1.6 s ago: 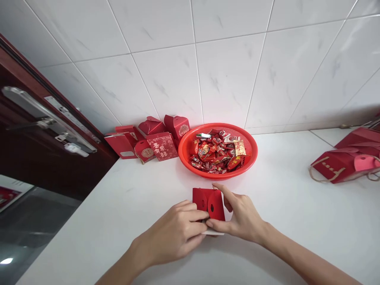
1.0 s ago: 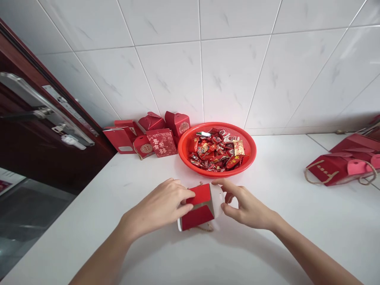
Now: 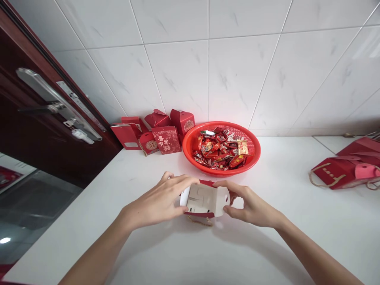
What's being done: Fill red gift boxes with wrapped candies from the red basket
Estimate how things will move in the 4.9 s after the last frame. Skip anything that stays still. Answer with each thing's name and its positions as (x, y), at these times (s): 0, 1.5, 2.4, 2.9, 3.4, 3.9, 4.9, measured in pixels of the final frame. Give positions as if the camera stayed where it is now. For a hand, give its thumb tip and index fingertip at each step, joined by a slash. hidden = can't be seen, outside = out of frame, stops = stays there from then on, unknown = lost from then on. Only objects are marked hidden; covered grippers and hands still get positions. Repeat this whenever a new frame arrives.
left hand: (185, 206)/(198, 190) (202, 223)/(203, 180) (202, 204)/(201, 174) (201, 193)/(204, 179) (192, 152)/(192, 160) (215, 161)/(218, 160) (214, 149)/(213, 151)
right hand: (226, 208)/(212, 189) (209, 214)/(212, 182) (214, 210)/(216, 184) (226, 166)/(222, 167) (234, 167)/(227, 156) (232, 168)/(227, 158) (237, 151)/(235, 150)

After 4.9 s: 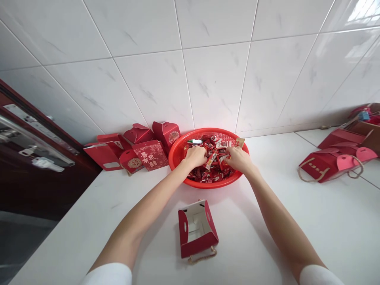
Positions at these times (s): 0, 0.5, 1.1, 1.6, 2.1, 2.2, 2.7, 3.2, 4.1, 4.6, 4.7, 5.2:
large red and gold snack packet: hidden hidden hidden hidden hidden hidden (201, 155) (204, 162) (211, 159) (212, 157) stops
left hand: (203, 158)/(204, 160) (193, 152)/(197, 147) (195, 155)/(199, 148) (195, 155)/(199, 149) (196, 156)/(201, 151) (197, 157)/(202, 152) (202, 150)/(201, 145) (205, 158)/(205, 150) (206, 158)/(206, 150) (209, 164)/(210, 165) (211, 164)/(209, 168) (210, 162)/(207, 170)
right hand: (228, 158)/(225, 156) (225, 158)/(224, 157) (224, 159)/(224, 158) (224, 159)/(224, 159) (224, 158)/(224, 159) (224, 159)/(224, 159) (223, 158)/(223, 158) (209, 153)/(208, 153) (212, 145)/(214, 152) (219, 139)/(220, 147) stops

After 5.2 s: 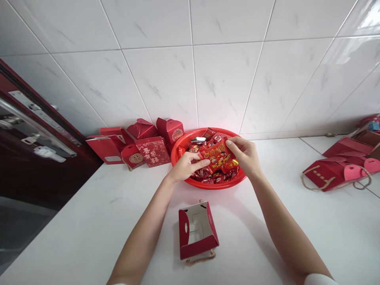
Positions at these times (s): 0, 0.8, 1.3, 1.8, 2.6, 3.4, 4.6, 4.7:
large red and gold snack packet: (217, 156) (216, 150) (224, 153) (223, 155) (224, 155) (226, 150) (224, 156) (224, 156)
left hand: (214, 163)/(210, 170) (203, 158)/(202, 159) (194, 177)/(196, 172) (201, 175)/(202, 174) (202, 170)/(206, 171) (206, 155)/(205, 153) (205, 150)/(202, 150) (206, 150)/(204, 150)
right hand: (225, 140)/(223, 147) (225, 141)/(228, 148) (227, 143)/(227, 147) (226, 144)/(227, 149) (225, 146)/(226, 149) (230, 142)/(231, 147) (232, 144)/(233, 140) (229, 144)/(228, 143)

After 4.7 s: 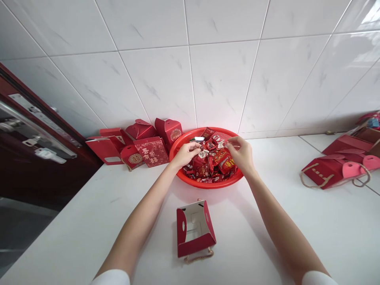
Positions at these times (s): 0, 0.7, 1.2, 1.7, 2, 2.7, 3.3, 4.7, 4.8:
dark red candy with round white emblem: (202, 154) (209, 150) (209, 148) (208, 150) (209, 149) (219, 145) stops
left hand: (204, 150)/(202, 150) (211, 158)/(211, 156) (210, 155)/(209, 155) (208, 159)/(204, 160) (210, 156)/(211, 154) (200, 176)/(201, 173) (210, 171)/(199, 169) (200, 151)/(199, 150) (200, 151)/(198, 150)
right hand: (226, 143)/(226, 142) (211, 148)/(216, 151) (209, 153)/(215, 155) (209, 157)/(216, 157) (210, 154)/(216, 154) (219, 145)/(225, 148) (217, 149)/(225, 147) stops

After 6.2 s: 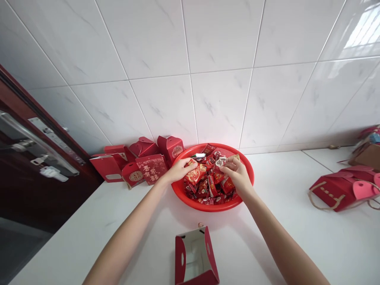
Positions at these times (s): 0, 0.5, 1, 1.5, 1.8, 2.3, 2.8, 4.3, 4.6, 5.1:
dark red candy with round white emblem: (221, 162) (220, 162) (218, 164) (212, 172) (215, 167) (215, 169) (224, 160) (227, 158) stops
red candy packet with gold pattern: (195, 173) (199, 170) (200, 170) (202, 177) (205, 171) (204, 171) (214, 162) (216, 160) stops
left hand: (201, 164)/(197, 167) (201, 173)/(201, 163) (201, 165)/(203, 164) (206, 170)/(210, 169) (205, 172)/(207, 169) (204, 173)/(205, 167) (193, 168)/(194, 167) (200, 169)/(202, 170) (198, 183)/(205, 178) (209, 167)/(211, 165)
right hand: (218, 165)/(226, 164) (217, 165)/(225, 164) (215, 167)/(221, 165) (211, 177)/(214, 174) (213, 171)/(215, 169) (212, 173)/(214, 170) (221, 162)/(225, 163) (225, 161)/(228, 162) (224, 161)/(228, 162) (226, 159)/(230, 162)

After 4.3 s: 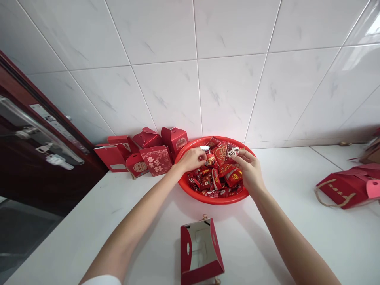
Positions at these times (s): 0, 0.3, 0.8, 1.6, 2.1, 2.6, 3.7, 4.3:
dark red candy with round white emblem: (233, 152) (233, 153) (235, 152) (232, 152) (229, 152) (232, 151) (227, 155) (220, 170)
bright red candy with yellow lettering: hidden hidden (209, 157) (218, 155) (221, 157) (222, 155) (218, 161) (215, 188)
red candy with pale end: hidden hidden hidden hidden hidden (193, 163) (199, 160) (194, 190)
left hand: (203, 163)/(205, 163) (201, 176)/(208, 172) (213, 160)/(215, 159) (219, 157)/(217, 152) (223, 159)/(220, 157) (200, 159)/(197, 160) (204, 158)/(202, 158) (194, 188)/(198, 182)
right hand: (231, 155)/(234, 156) (230, 155)/(233, 156) (232, 152)/(236, 156) (229, 154)/(233, 156) (226, 156)/(229, 156) (228, 154)/(233, 155) (224, 158)/(229, 159) (219, 180)/(224, 175)

